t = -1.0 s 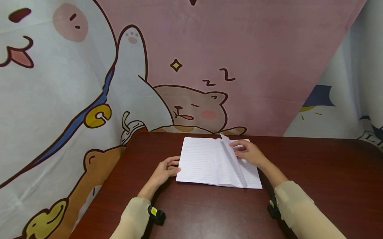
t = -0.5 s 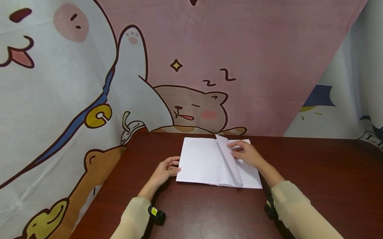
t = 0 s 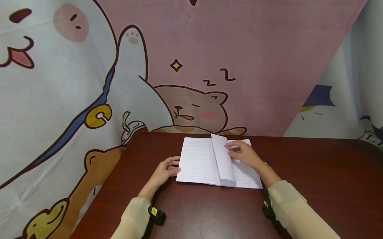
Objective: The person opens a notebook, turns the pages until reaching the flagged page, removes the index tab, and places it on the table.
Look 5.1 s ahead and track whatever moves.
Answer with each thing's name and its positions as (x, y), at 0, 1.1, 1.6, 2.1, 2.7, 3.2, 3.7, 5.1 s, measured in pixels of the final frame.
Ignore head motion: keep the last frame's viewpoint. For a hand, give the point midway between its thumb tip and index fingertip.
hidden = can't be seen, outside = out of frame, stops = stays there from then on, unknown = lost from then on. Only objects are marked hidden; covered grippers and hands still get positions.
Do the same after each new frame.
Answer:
right hand: (231, 150) (226, 152) (220, 153) (216, 155) (215, 157) (216, 155) (220, 152) (231, 146)

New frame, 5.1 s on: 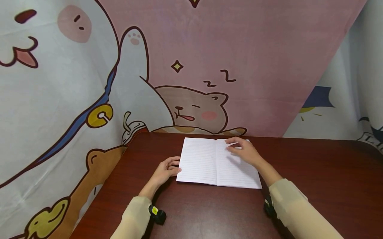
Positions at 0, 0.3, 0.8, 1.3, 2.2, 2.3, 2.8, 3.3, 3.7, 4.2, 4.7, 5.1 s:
right hand: (231, 146) (233, 145) (236, 143) (240, 144) (249, 147) (249, 147) (250, 147) (250, 147) (250, 146) (250, 146) (249, 146) (253, 141)

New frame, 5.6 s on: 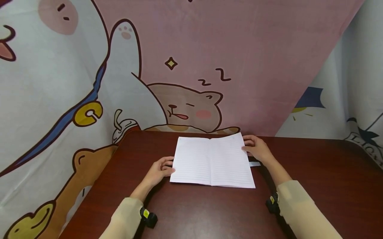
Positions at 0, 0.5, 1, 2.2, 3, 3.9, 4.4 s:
right hand: (246, 143) (244, 145) (241, 145) (234, 152) (229, 154) (222, 155) (218, 156)

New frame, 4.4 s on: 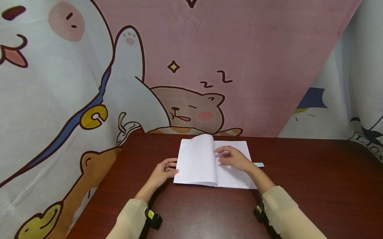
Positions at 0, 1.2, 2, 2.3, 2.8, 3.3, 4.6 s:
left hand: (182, 165) (182, 165) (186, 159) (207, 155) (225, 162) (224, 171) (222, 173)
right hand: (221, 157) (214, 161) (240, 150) (251, 150) (258, 154) (258, 161) (260, 165)

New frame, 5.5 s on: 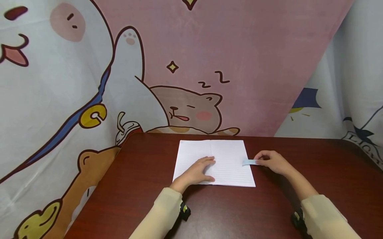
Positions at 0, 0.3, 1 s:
light blue index tab: (251, 162) (254, 161) (260, 163)
right hand: (259, 162) (263, 161) (271, 162)

